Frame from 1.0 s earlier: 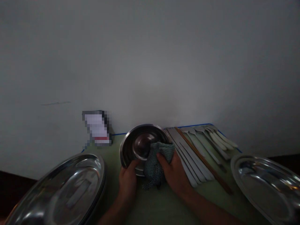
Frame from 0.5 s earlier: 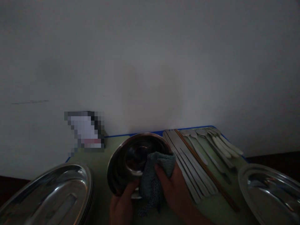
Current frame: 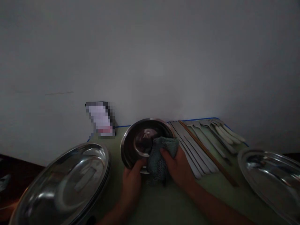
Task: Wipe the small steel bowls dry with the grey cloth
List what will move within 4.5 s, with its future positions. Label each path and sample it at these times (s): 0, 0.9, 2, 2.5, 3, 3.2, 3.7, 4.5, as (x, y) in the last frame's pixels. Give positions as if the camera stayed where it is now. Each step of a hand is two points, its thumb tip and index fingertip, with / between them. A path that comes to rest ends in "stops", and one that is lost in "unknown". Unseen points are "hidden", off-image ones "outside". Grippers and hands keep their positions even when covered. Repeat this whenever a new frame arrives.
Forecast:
small steel bowl: (146, 145) (147, 142) (159, 153) (152, 149) (158, 157) (154, 149) (156, 155) (157, 145)
grey cloth: (162, 157) (159, 154) (177, 150) (176, 149) (183, 144) (181, 143) (184, 146) (182, 148)
right hand: (162, 147)/(163, 142) (163, 145)/(163, 143) (179, 146)/(177, 138) (175, 152)/(175, 139) (181, 146)/(182, 139) (177, 148)/(177, 141) (179, 147)/(180, 140) (178, 147)/(176, 141)

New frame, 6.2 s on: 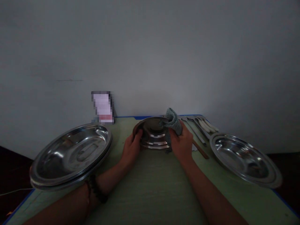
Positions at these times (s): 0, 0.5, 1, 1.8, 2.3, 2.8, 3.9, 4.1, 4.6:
small steel bowl: (154, 133) (153, 125) (153, 130) (151, 129) (154, 129) (148, 126) (152, 130) stops
grey cloth: (172, 123) (169, 130) (174, 121) (172, 123) (174, 125) (165, 132) (166, 128) (165, 128) (170, 128)
left hand: (142, 130)/(144, 130) (144, 130)/(147, 128) (144, 130)/(146, 131) (141, 130)/(142, 127) (145, 132)/(142, 124) (139, 129)/(142, 124) (144, 135)/(140, 122) (143, 134)/(141, 122) (139, 130)/(143, 128)
right hand: (170, 127)/(171, 122) (166, 126)/(166, 125) (170, 128)/(169, 122) (167, 129)/(164, 123) (169, 128)/(168, 125) (162, 129)/(162, 126) (172, 136)/(164, 121) (171, 136)/(164, 120) (165, 130)/(163, 127)

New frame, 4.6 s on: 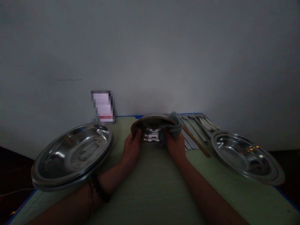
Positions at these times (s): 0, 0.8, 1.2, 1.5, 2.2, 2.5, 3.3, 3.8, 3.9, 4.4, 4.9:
left hand: (141, 129)/(144, 127) (147, 134)/(133, 120) (148, 138)/(135, 120) (148, 138)/(134, 116) (140, 130)/(140, 126) (145, 130)/(148, 129) (134, 126)/(133, 123) (144, 128)/(143, 125) (144, 127)/(143, 124) (144, 127)/(143, 122) (144, 129)/(143, 120)
right hand: (167, 129)/(164, 126) (165, 132)/(164, 125) (168, 131)/(168, 121) (166, 132)/(167, 122) (166, 132)/(164, 126) (164, 128)/(162, 131) (167, 130)/(163, 127) (168, 126)/(171, 121) (169, 127)/(172, 122) (166, 126)/(167, 125) (172, 130)/(171, 123)

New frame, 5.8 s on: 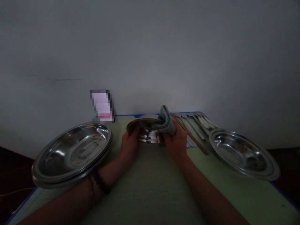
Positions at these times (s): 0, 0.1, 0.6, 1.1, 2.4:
small steel bowl: (148, 131) (150, 128) (152, 128) (149, 124) (150, 124)
grey cloth: (165, 122) (167, 120) (171, 123) (169, 124) (170, 118)
left hand: (139, 125)/(139, 122) (140, 125)/(141, 123) (143, 129)/(141, 122) (143, 127)/(144, 125) (144, 128)/(144, 126)

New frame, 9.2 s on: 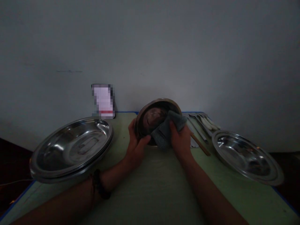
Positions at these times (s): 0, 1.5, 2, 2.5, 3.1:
small steel bowl: (157, 121) (153, 85) (152, 123) (160, 87) (149, 119)
grey cloth: (168, 128) (160, 106) (162, 101) stops
left hand: (149, 135)/(138, 119) (151, 91)/(144, 90) (151, 102)/(148, 112) (153, 77)/(154, 68) (160, 106)/(161, 111)
right hand: (170, 122)/(171, 119) (158, 101)/(158, 99) (157, 102)/(163, 90) unknown

